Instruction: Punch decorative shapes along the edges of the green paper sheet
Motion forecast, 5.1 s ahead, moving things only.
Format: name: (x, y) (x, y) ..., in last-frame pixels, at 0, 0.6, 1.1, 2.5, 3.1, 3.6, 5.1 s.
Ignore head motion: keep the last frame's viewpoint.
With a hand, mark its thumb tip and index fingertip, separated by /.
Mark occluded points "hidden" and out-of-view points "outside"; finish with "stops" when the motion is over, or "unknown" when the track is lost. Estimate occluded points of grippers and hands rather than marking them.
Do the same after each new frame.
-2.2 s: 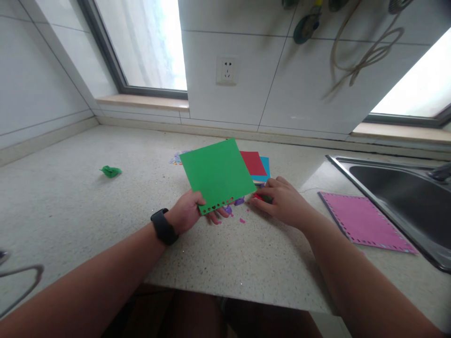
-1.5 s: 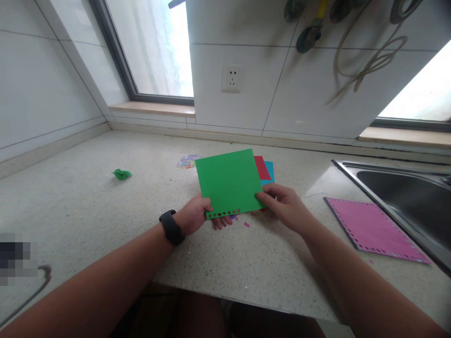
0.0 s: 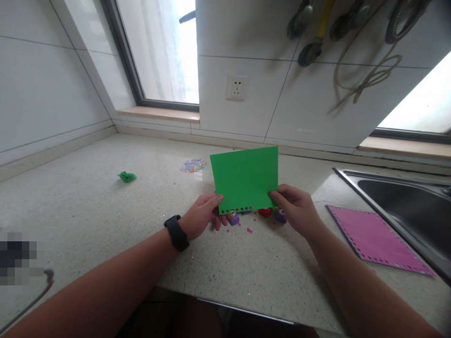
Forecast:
green paper sheet: (246, 179) (241, 184) (231, 181) (218, 173) (221, 174) (224, 176) (225, 180)
purple craft punch: (280, 217) (280, 217) (280, 217) (260, 197) (255, 200) (252, 202) (252, 203)
left hand: (224, 195)/(227, 208) (225, 197)/(230, 213) (229, 201)/(228, 212) (223, 193)/(221, 205) (225, 197)/(225, 208) (230, 201)/(228, 210) (235, 205)/(231, 210)
right hand: (270, 193)/(270, 197) (268, 196)/(267, 201) (271, 191)/(263, 195) (256, 202)/(255, 192) (257, 200)/(254, 201) (252, 201)/(252, 206) (249, 200)/(251, 208)

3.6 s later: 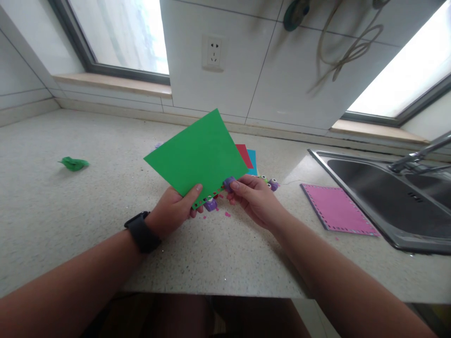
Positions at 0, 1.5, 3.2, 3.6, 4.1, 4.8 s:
green paper sheet: (198, 158) (200, 161) hidden (204, 167) (187, 156) (172, 150)
purple craft punch: (229, 184) (229, 185) hidden hidden (232, 198) (233, 199)
right hand: (229, 183)/(229, 189) (226, 182)/(229, 191) (229, 200)/(230, 199) (232, 195)/(232, 198) (231, 193)/(226, 189) (220, 195)/(213, 184)

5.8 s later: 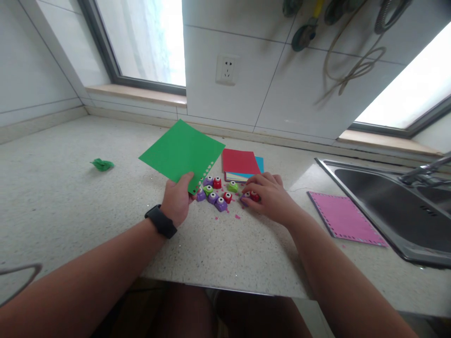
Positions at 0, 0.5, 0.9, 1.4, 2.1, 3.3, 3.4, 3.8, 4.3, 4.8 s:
green paper sheet: (182, 155) (179, 157) (177, 155) (182, 155) (181, 155) (177, 154) (178, 154) (195, 157) (204, 162) (200, 160)
purple craft punch: (221, 204) (221, 204) (221, 204) (224, 196) (221, 192) (215, 192) (214, 192) (244, 177) (243, 186) (246, 184)
left hand: (196, 172)/(191, 177) (191, 170)/(188, 177) (190, 170)/(186, 175) (193, 170)/(189, 177) (193, 170)/(188, 175) (189, 169)/(185, 178) (190, 169)/(186, 177) (203, 177)/(198, 179) (210, 184)/(208, 184) (208, 185)/(206, 186)
right hand: (243, 199)/(243, 195) (243, 193)/(243, 189) (214, 194)/(218, 187) (222, 201)/(224, 191) (237, 193)/(233, 190) (200, 203)/(199, 194) (210, 196)/(211, 186) (248, 175)/(249, 172) (244, 187)/(241, 184) (241, 192)/(243, 181)

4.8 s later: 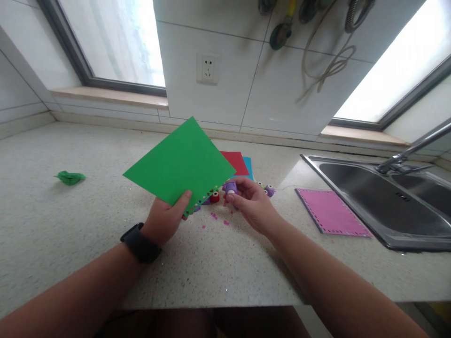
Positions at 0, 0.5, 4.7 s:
green paper sheet: (181, 165) hidden (190, 171)
right hand: (225, 198)/(228, 185) (226, 199)/(236, 181) (227, 191)/(230, 200)

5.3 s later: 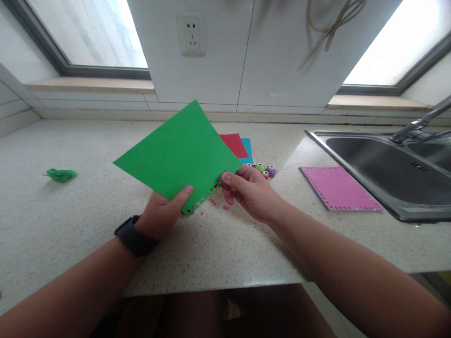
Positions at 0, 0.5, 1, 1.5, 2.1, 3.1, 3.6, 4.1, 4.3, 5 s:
green paper sheet: (180, 156) (172, 151) (165, 147) (164, 147) (167, 147) (168, 148) (169, 148) (153, 145) stops
purple craft punch: (223, 180) (227, 175) (228, 178) (220, 191) (223, 187) (230, 178) (231, 174) (228, 177) stops
right hand: (220, 175)/(226, 186) (225, 169)/(231, 180) (224, 175)/(228, 181) (218, 190)/(223, 193) (222, 184)/(229, 189) (229, 169)/(238, 173) (228, 167)/(229, 170) (222, 175)/(216, 168) (213, 185)/(203, 174) (208, 200)/(194, 186)

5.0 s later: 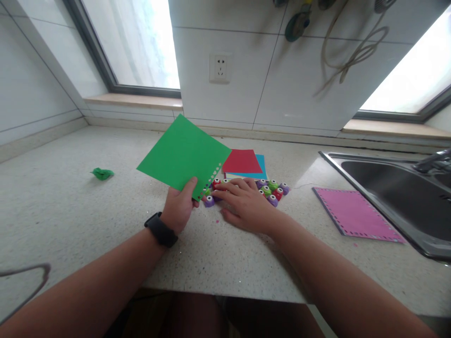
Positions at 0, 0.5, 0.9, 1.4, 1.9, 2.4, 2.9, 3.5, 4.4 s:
green craft punch: (207, 192) (207, 192) (207, 192) (207, 192) (207, 192) (207, 192) (205, 204) (202, 223) (210, 208)
right hand: (224, 210)/(212, 195) (222, 205)/(211, 186) (236, 194)/(227, 175) (226, 195)/(225, 178) (227, 196)/(223, 179) (223, 206)/(214, 193) (219, 211)/(205, 193) (202, 235)/(195, 219) (214, 212)/(209, 203)

